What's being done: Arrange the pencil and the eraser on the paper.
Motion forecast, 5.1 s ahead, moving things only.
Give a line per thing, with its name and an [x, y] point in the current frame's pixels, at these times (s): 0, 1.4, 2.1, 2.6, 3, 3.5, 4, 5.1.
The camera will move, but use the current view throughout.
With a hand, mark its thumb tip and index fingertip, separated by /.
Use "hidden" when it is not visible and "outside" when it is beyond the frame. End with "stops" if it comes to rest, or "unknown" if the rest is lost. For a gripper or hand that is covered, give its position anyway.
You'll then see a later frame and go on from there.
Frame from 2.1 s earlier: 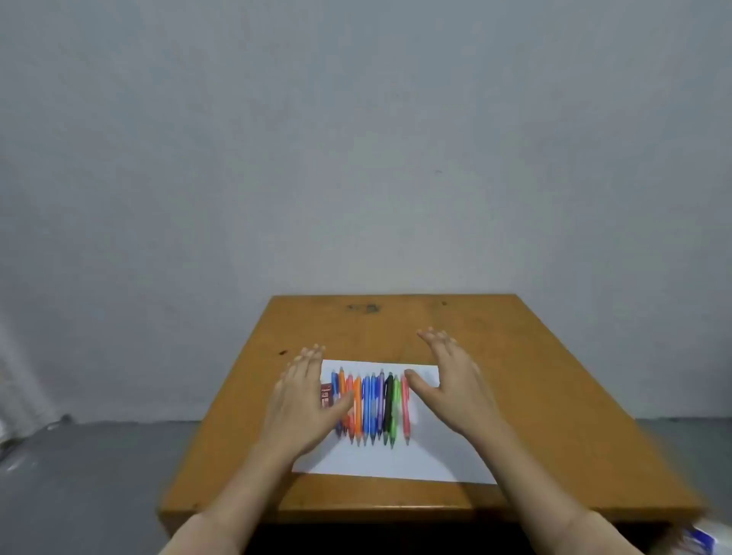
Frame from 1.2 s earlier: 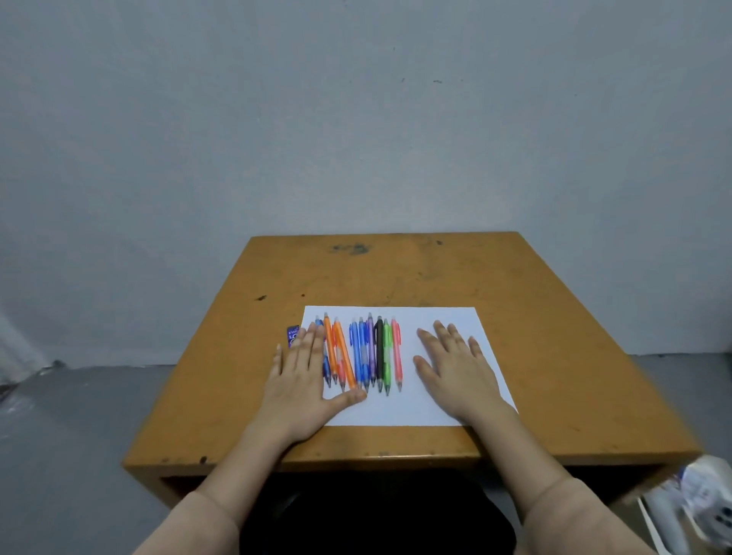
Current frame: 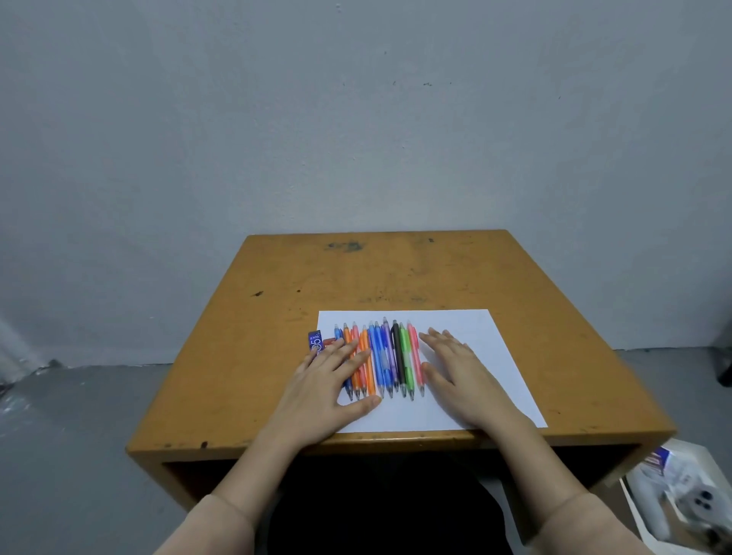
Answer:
blue lead refill case: [316, 341] [305, 362] [303, 353] [308, 347] [325, 339] [416, 343] [433, 355] [400, 361]
red lead refill case: [329, 343] [329, 343] [317, 357] [323, 354] [343, 336] [437, 344] [453, 354] [413, 353]
bunch of colorful mechanical pencils: [375, 359] [373, 363] [373, 363] [373, 363] [373, 363] [373, 363] [373, 363] [349, 358]
left hand: [381, 393]/[371, 341] [339, 374]/[318, 327] [323, 377]/[318, 325] [326, 379]/[318, 326] [343, 369]/[333, 315] [426, 371]/[413, 317] [442, 376]/[432, 328] [403, 367]/[405, 330]
right hand: [419, 359]/[418, 327] [347, 361]/[346, 324] [323, 381]/[321, 325] [326, 386]/[318, 327] [336, 370]/[335, 306] [426, 376]/[421, 318] [440, 383]/[433, 327] [410, 365]/[407, 336]

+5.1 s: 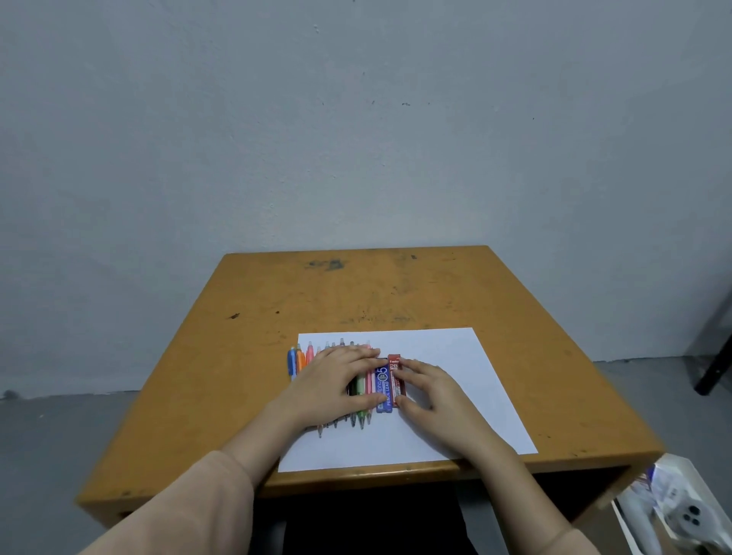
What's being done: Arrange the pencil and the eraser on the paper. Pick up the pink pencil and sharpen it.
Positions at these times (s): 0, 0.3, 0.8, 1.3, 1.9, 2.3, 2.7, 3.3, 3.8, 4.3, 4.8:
pink mechanical pencil: [369, 386] [369, 386] [369, 386] [369, 386] [369, 386] [353, 378] [352, 385] [351, 351] [364, 390] [365, 380] [350, 385]
blue lead refill case: [383, 387] [369, 383] stops
red lead refill case: [397, 379] [382, 377] stops
bunch of colorful mechanical pencils: [329, 385] [316, 383] [314, 383] [308, 379] stops
small clear pencil cap: hidden hidden hidden hidden hidden hidden hidden [369, 287] [407, 345] [403, 361] [388, 370]
left hand: [387, 392]/[389, 352] [373, 388]/[375, 348] [371, 386]/[375, 348] [312, 345]/[318, 333] [277, 365]/[271, 343] [279, 363]/[270, 343] [274, 363]/[261, 343] [276, 360]/[272, 342] [377, 399]/[369, 360] [351, 389]/[349, 366] [334, 392]/[334, 376]
right hand: [394, 389]/[391, 358] [380, 388]/[376, 358] [379, 388]/[375, 359] [378, 360]/[368, 336] [351, 345]/[353, 325] [350, 352]/[354, 335] [344, 337]/[352, 333] [362, 292]/[367, 281] [402, 342]/[406, 335] [402, 360]/[398, 355] [386, 367]/[380, 370]

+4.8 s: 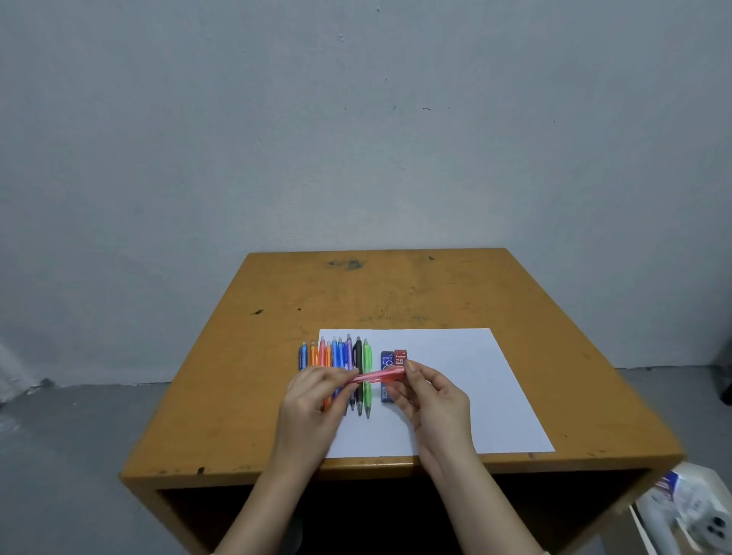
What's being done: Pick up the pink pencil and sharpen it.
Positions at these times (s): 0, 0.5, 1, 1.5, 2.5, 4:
pink mechanical pencil: [373, 377] [367, 372] [355, 364] [361, 366] [360, 365] [352, 361]
small clear pencil cap: [407, 366] [423, 345] [416, 329] [406, 337] hidden [411, 342]
right hand: [406, 363]/[400, 365] [421, 344]/[415, 346] [418, 329]/[414, 324] [418, 341]/[406, 336] [402, 344]/[395, 348] [429, 326]/[426, 334]

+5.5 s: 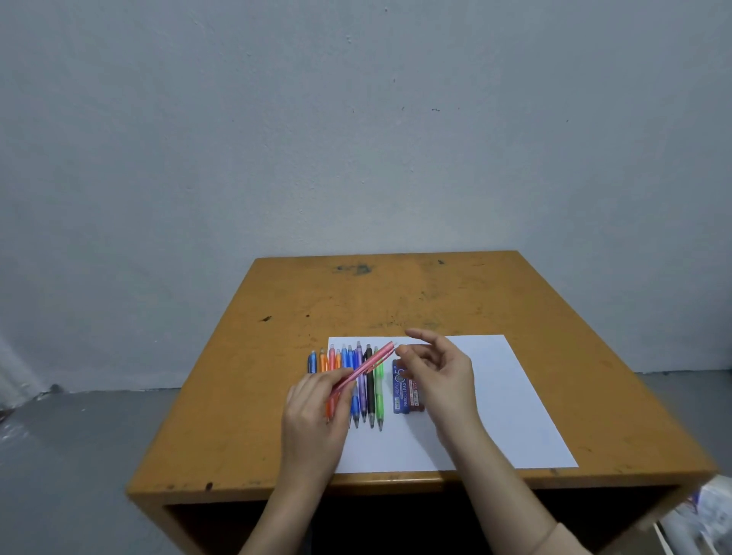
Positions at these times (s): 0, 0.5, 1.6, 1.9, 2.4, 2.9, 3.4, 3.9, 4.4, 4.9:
pink mechanical pencil: [364, 368] [363, 373] [443, 383] [440, 386] [436, 387] [438, 387] [444, 401] stops
left hand: [356, 387]/[353, 371] [360, 389]/[357, 375] [324, 371]/[321, 357] [307, 373]/[298, 357] stops
right hand: [401, 347]/[404, 331] [387, 350]/[393, 336] [439, 343]/[436, 336] [433, 350]/[432, 346] [436, 348]/[432, 346] [440, 347]/[432, 340] [434, 339]/[424, 333] [403, 389]/[397, 350] [399, 390]/[395, 351] [393, 402]/[389, 344]

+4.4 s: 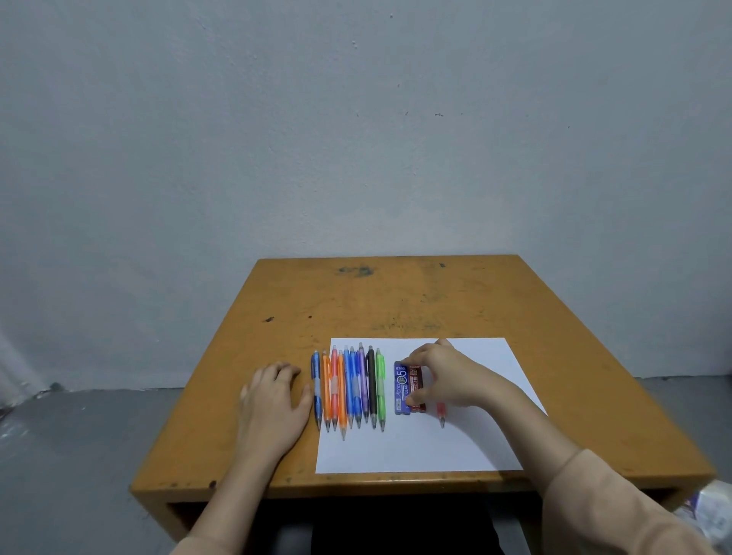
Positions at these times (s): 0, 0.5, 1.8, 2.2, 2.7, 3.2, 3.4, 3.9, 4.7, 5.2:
blue lead refill case: [401, 388] [401, 387] [419, 370] [417, 372] [409, 376] [412, 380] [408, 376] [412, 375] [447, 349] [433, 365]
left hand: [311, 374]/[299, 358] [311, 376]/[299, 357] [413, 378]/[408, 348] [406, 370]/[403, 342] [398, 376]/[399, 349] [402, 382]/[404, 355] [397, 380]/[400, 354] [400, 381]/[404, 354] [384, 351]/[399, 351] [361, 356]/[398, 363]
right hand: [401, 391]/[397, 353] [395, 403]/[392, 346] [431, 368]/[428, 343] [440, 366]/[432, 348] [433, 370]/[427, 355] [429, 372]/[420, 352] [431, 372]/[426, 353] [448, 361]/[432, 352] [435, 347]/[434, 325] [448, 370]/[425, 314]

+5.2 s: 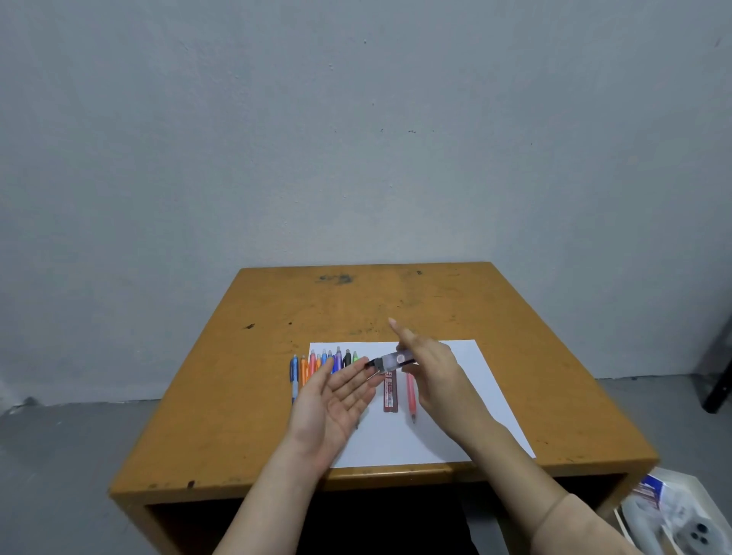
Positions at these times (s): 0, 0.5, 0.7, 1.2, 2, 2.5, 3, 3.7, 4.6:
blue lead refill case: [395, 360] [393, 357] [394, 356] [396, 358] [398, 355] [402, 354] [403, 355] [418, 352] [416, 353]
thin pencil lead: hidden hidden hidden hidden hidden [375, 366] [381, 364] [362, 378] [354, 390]
left hand: [334, 357]/[369, 363] [331, 355]/[370, 365] [336, 355]/[373, 365] [352, 362]/[376, 366] [371, 365]/[372, 365] [369, 373]/[366, 360] [371, 367]/[374, 366] [340, 389]/[345, 386] [334, 404]/[333, 398]
right hand: [417, 369]/[393, 316] [410, 364]/[392, 332] [413, 355]/[394, 336] [417, 371]/[395, 344] [415, 360]/[396, 344] [414, 360]/[399, 343] [417, 366]/[402, 343] [426, 364]/[415, 337] [405, 359]/[408, 324]

